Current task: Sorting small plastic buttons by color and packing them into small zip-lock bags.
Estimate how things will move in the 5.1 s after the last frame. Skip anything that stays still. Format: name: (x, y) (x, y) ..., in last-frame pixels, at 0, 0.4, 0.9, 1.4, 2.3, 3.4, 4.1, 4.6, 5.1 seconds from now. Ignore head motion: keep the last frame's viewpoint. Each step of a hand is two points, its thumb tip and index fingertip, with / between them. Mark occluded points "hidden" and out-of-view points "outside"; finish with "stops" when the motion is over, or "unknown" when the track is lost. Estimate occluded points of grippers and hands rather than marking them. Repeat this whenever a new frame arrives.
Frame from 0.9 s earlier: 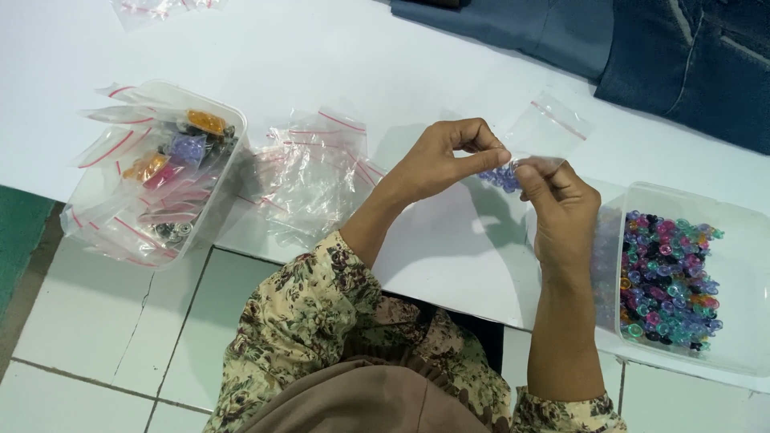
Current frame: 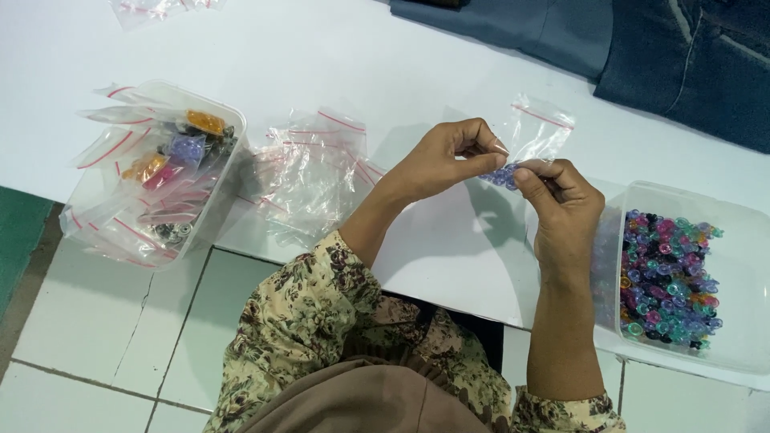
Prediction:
small zip-lock bag of purple buttons: (502, 174) (502, 178) (507, 178) (505, 187) (514, 183) (480, 184) (488, 179) (495, 165) (273, 172)
empty clear zip-lock bag with red strip: (537, 133) (540, 136) (543, 132) (547, 164) (544, 167) (514, 154) (521, 156) (533, 157) (352, 143)
left hand: (504, 165)/(503, 160) (507, 169)/(501, 166) (513, 166)/(507, 165) (514, 177)/(506, 175) (520, 170)/(510, 162) (504, 155)/(494, 154) (503, 161)/(499, 155) (513, 162)/(518, 152) (262, 140)/(243, 105)
right hand: (515, 170)/(521, 164) (513, 169)/(519, 168) (530, 158)/(525, 160) (512, 166)/(518, 164) (524, 165)/(527, 170) (498, 182)/(501, 182) (521, 161)/(518, 163) (530, 164)/(532, 154) (364, 125)/(367, 129)

